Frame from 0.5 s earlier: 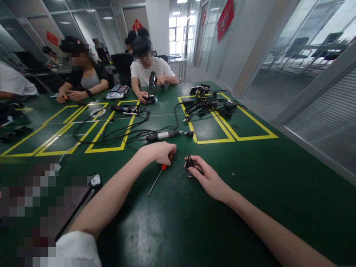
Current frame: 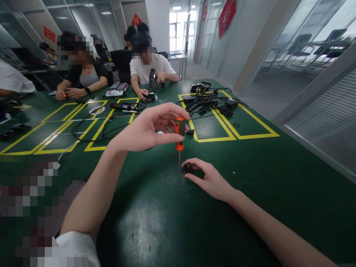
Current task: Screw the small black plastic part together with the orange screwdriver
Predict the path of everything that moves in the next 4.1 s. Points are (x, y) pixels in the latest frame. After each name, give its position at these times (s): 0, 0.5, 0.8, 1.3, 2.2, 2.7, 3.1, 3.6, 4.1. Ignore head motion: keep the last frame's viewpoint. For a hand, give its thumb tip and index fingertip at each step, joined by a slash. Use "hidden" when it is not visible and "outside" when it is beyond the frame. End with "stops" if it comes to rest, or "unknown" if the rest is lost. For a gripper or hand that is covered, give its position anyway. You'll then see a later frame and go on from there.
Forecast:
orange-handled screwdriver: (180, 141) (185, 144) (187, 145) (187, 145) (175, 166) (168, 155) stops
small black plastic part: (189, 168) (190, 169) (190, 169) (197, 176) (204, 175) stops
left hand: (184, 141)/(188, 123) (190, 143)/(193, 127) (191, 146)/(195, 130) (192, 144)/(188, 128) (170, 171)/(171, 173) (174, 163)/(163, 167) (174, 164)/(162, 166) (175, 163)/(164, 165) (170, 162)/(163, 166)
right hand: (185, 175)/(182, 167) (185, 175)/(182, 168) (186, 175)/(182, 168) (193, 167)/(182, 163) (197, 166)/(195, 167) stops

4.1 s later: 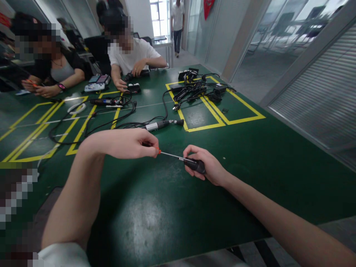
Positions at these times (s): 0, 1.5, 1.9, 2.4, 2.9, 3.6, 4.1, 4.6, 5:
orange-handled screwdriver: (159, 151) (159, 149) (159, 148) (159, 150) (151, 139) (152, 140) (151, 138) (146, 136) (140, 135)
small black plastic part: (194, 165) (194, 164) (193, 164) (193, 165) (192, 163) (189, 161) (182, 158) (183, 164) (180, 165)
left hand: (160, 156)/(153, 161) (163, 157)/(157, 151) (165, 155)/(161, 151) (164, 153)/(159, 159) (157, 148)/(146, 151) (158, 148)/(147, 150) (158, 145)/(149, 147) unknown
right hand: (188, 157)/(186, 158) (188, 157)/(186, 158) (188, 156)/(186, 158) (188, 156)/(185, 158) (192, 162)/(185, 156) (180, 165)/(184, 159) (181, 162)/(175, 154) (181, 177)/(176, 161) (176, 177)/(177, 164)

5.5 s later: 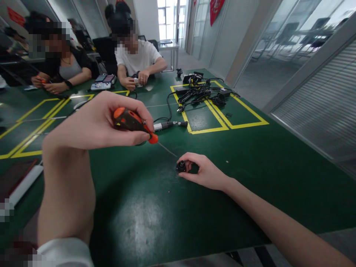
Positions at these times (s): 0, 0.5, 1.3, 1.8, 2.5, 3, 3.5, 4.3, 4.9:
orange-handled screwdriver: (148, 134) (171, 143) (173, 142) (185, 141) (180, 147) (178, 145) (189, 150) stops
small black plastic part: (185, 167) (184, 166) (183, 166) (184, 166) (180, 170) (179, 165) (178, 168) (175, 166) (174, 166)
left hand: (151, 138)/(150, 134) (176, 150)/(173, 150) (180, 152)/(179, 153) (192, 154)/(183, 151) (191, 151)/(174, 151) (185, 167)/(184, 153) (184, 175)/(175, 169) (179, 173)/(175, 165) (179, 172)/(178, 162)
right hand: (179, 175)/(178, 168) (180, 175)/(177, 166) (180, 175)/(178, 166) (180, 174)/(178, 166) (187, 159)/(182, 147) (172, 149)/(173, 150) (178, 161)/(177, 155) (181, 158)/(184, 157) (182, 161)/(184, 157)

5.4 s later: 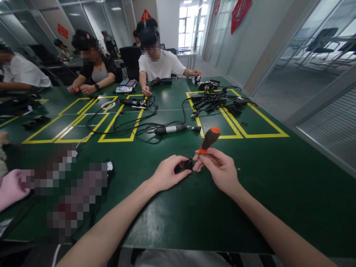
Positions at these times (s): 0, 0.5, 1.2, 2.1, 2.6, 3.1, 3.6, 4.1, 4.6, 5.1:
orange-handled screwdriver: (205, 148) (206, 149) (205, 149) (210, 152) (207, 152) (206, 154) (204, 154) (208, 153) (208, 149) (202, 150)
right hand: (199, 157)/(196, 155) (199, 157)/(198, 159) (200, 157)/(197, 158) (197, 158)/(199, 160) (198, 161)/(198, 161) (199, 161)/(194, 165) (197, 161)/(198, 166) (195, 160)/(198, 159) (201, 157)/(196, 158) (198, 158)/(195, 163)

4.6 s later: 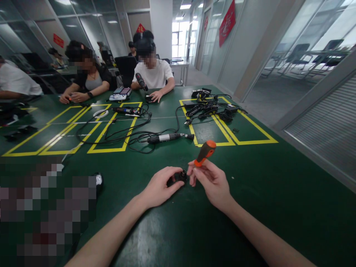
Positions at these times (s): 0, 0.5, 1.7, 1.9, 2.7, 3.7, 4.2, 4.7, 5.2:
right hand: (193, 168)/(189, 168) (190, 170)/(189, 174) (189, 172)/(188, 178) (193, 168)/(186, 170) (191, 172)/(190, 170) (189, 170)/(189, 175) (188, 173)/(189, 175) (188, 172)/(190, 174) (192, 169)/(191, 170)

